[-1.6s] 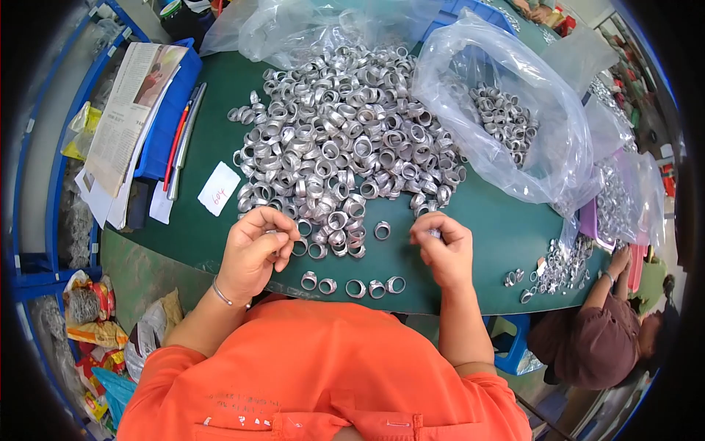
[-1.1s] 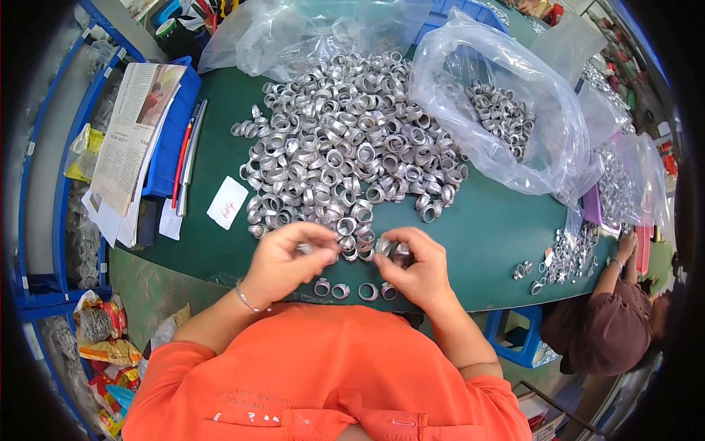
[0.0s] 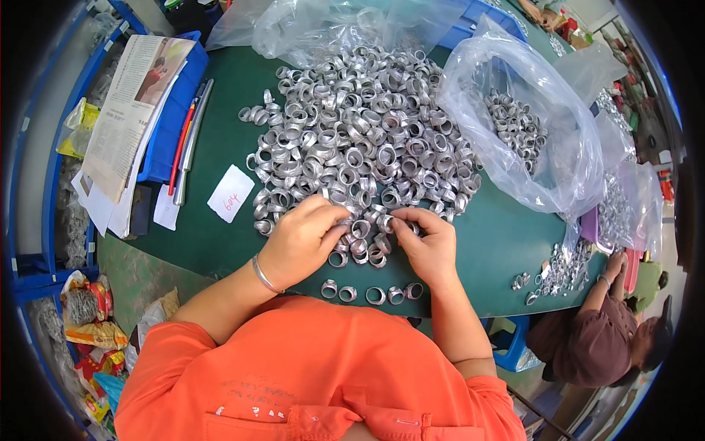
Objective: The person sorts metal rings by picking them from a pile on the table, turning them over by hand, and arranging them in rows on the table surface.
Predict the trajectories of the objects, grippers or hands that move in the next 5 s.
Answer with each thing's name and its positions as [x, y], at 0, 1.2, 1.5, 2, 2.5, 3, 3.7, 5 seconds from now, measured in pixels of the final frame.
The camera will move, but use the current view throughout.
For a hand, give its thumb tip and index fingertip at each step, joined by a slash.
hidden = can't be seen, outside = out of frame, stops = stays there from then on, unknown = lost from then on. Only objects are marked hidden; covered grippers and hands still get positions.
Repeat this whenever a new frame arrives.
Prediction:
handful of silver rings: [414, 229] [416, 249] [417, 255] [415, 233] [419, 251] [441, 244] [427, 250] hidden
silver ring: hidden hidden hidden [357, 214] [354, 216] [321, 213] hidden hidden
silver signet ring: hidden hidden [387, 227] [389, 228] [415, 227] [448, 223] hidden hidden
left hand: [341, 228]/[346, 214] [344, 215]/[350, 201] [349, 215]/[352, 206] [354, 211]/[359, 203] [349, 227]/[368, 208] [327, 208]/[338, 197] [373, 225]/[370, 221] [349, 198]/[354, 198]
right hand: [397, 223]/[397, 216] [409, 219]/[403, 224] [407, 231]/[395, 237] [399, 227]/[402, 219] [411, 223]/[399, 229] [454, 222]/[437, 207] [419, 236]/[417, 237] [376, 233]/[386, 222]

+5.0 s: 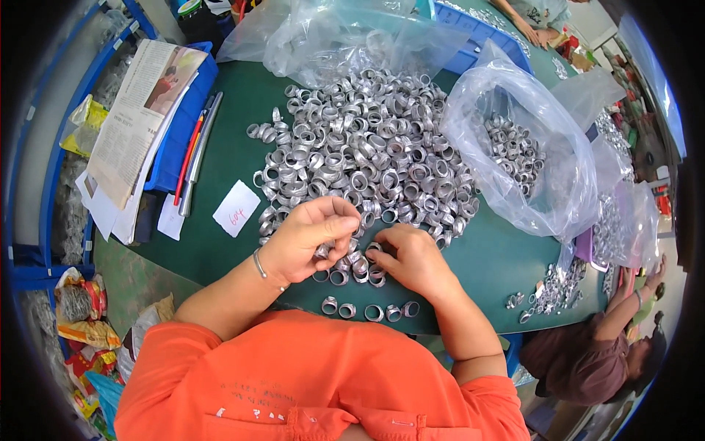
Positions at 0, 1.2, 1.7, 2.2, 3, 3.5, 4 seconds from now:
left hand: [349, 219]/[354, 219] [348, 249]/[351, 242] [317, 283]/[328, 262] [357, 238]/[367, 225] [360, 241]/[361, 229] [356, 235]/[356, 222] [351, 234]/[354, 220]
right hand: [374, 251]/[384, 242] [537, 165]/[509, 147] [344, 294]/[342, 271] [388, 231]/[391, 220] [381, 232]/[384, 229] [372, 225]/[377, 213] [376, 220]/[376, 207]

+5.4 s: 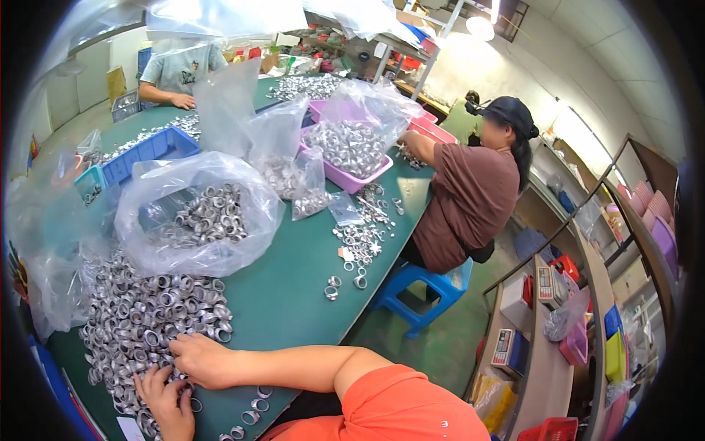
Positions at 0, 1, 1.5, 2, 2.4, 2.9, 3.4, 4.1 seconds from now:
silver signet ring: hidden [200, 391] [171, 378] [176, 390] [173, 391] [172, 386] hidden hidden
silver signet ring: hidden hidden [203, 361] [192, 371] [188, 362] hidden hidden hidden
silver ring: hidden hidden hidden hidden hidden hidden [183, 375] [167, 386]
left hand: [185, 390]/[177, 382] [203, 395]/[182, 384] [179, 387]/[159, 369] [174, 388]/[170, 375] [171, 391]/[166, 381] [169, 389]/[161, 380] [183, 391]/[171, 380] [151, 387]/[158, 378]
right hand: [190, 380]/[185, 370] [196, 383]/[192, 385] [203, 363]/[201, 351] [187, 369]/[183, 372] [184, 359]/[177, 353] [186, 362]/[184, 355] [185, 364]/[186, 369] [190, 366]/[186, 358]

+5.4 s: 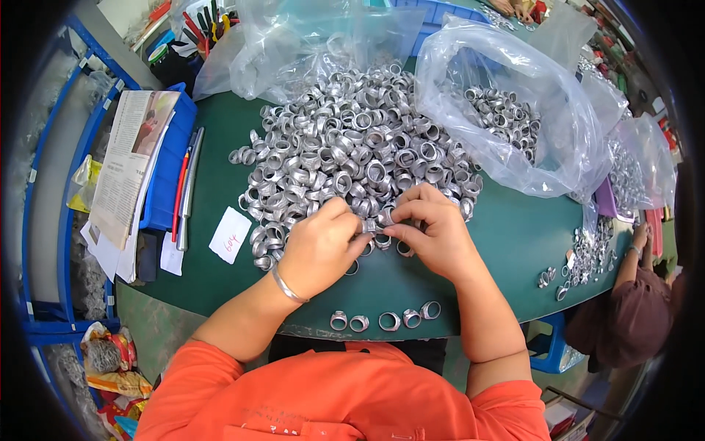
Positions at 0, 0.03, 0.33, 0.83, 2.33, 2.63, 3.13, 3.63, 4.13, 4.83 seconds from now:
silver ring: [369, 226] [369, 225] [362, 217] [352, 222] hidden hidden hidden hidden hidden hidden
silver ring: [386, 218] [386, 218] [384, 221] [406, 217] hidden hidden hidden hidden hidden hidden
silver signet ring: hidden hidden hidden hidden [380, 237] [378, 233] [426, 195] hidden hidden hidden
silver ring: hidden hidden hidden hidden hidden hidden [404, 239] [405, 242] [386, 246] [399, 223]
handful of silver rings: hidden hidden [316, 222] hidden [347, 241] [334, 231] [320, 223] [336, 238] [352, 251] [332, 233]
left hand: [362, 239]/[357, 229] [361, 238]/[356, 230] [350, 222]/[346, 213] [347, 221]/[357, 209] [374, 246]/[371, 227] [358, 227]/[367, 229] [348, 216]/[355, 220] [380, 262]/[383, 240] [381, 260]/[381, 233] [367, 247]/[366, 220]
right hand: [393, 228]/[395, 218] [392, 229]/[395, 218] [392, 227]/[390, 219] [409, 219]/[391, 203] [379, 231]/[375, 234] [388, 229]/[382, 226] [429, 213]/[414, 187] [418, 249]/[416, 235] [397, 236]/[391, 253] [400, 222]/[394, 224]

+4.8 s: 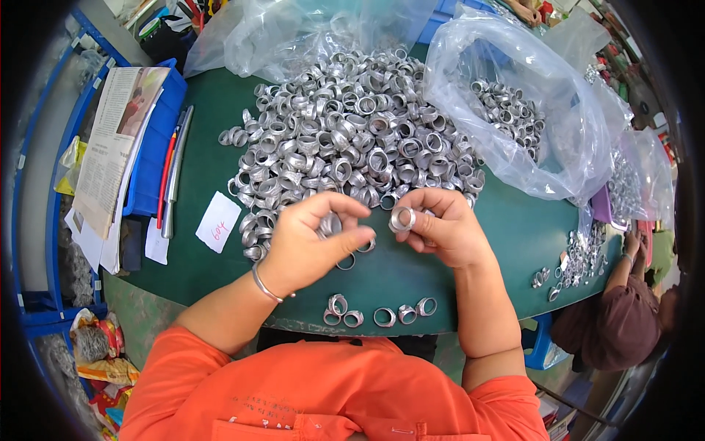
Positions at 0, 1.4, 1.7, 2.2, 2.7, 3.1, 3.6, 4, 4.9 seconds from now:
handful of silver rings: [329, 225] [302, 192] [309, 198] [315, 206] [321, 211] [314, 214] [380, 254] [504, 121] hidden
left hand: [367, 242]/[366, 213] [328, 194]/[326, 185] [332, 201]/[333, 193] [340, 210]/[341, 200] [345, 212]/[342, 201] [340, 210]/[337, 202] [390, 248]/[388, 236] [345, 220]/[347, 213] [351, 171]/[350, 162]
right hand: [402, 216]/[395, 217] [361, 242]/[358, 231] [371, 233]/[367, 223] [371, 227]/[369, 233] [374, 234]/[373, 223] [385, 230]/[382, 228] [399, 206]/[362, 203] [530, 108]/[509, 100] [378, 161]/[375, 155]

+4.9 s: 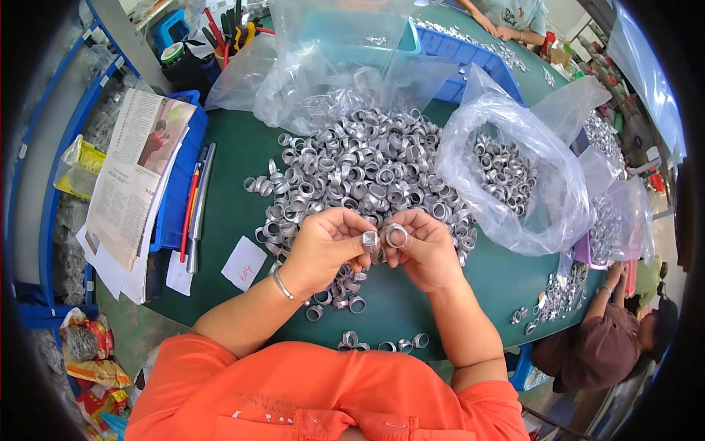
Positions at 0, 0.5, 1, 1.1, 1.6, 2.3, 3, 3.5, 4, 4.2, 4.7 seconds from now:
silver signet ring: [370, 239] [350, 239] [333, 210] [336, 211] [347, 221] [329, 201] hidden hidden hidden hidden hidden
silver signet ring: hidden hidden [378, 203] [390, 208] [408, 220] hidden hidden hidden hidden hidden hidden
silver ring: hidden hidden hidden hidden hidden [386, 195] [459, 195] hidden hidden hidden hidden
silver signet ring: hidden hidden hidden hidden hidden hidden hidden [400, 227] [394, 237] [405, 277] [400, 339]
left hand: [372, 237]/[371, 228] [356, 237]/[367, 222] [321, 184]/[350, 192] [329, 190]/[351, 190] [344, 207]/[348, 203] [314, 180]/[336, 183] [356, 193]/[356, 181] [373, 233]/[382, 218] [376, 241]/[385, 230] [367, 229]/[377, 223] [360, 284]/[365, 275]
right hand: [394, 230]/[391, 223] [408, 240]/[401, 227] [384, 204]/[386, 193] [396, 206]/[391, 197] [408, 224]/[388, 212] [398, 195]/[403, 190] [451, 197]/[441, 177] [395, 229]/[391, 223] [394, 241]/[388, 239] [408, 273]/[407, 267] [411, 329]/[413, 320]

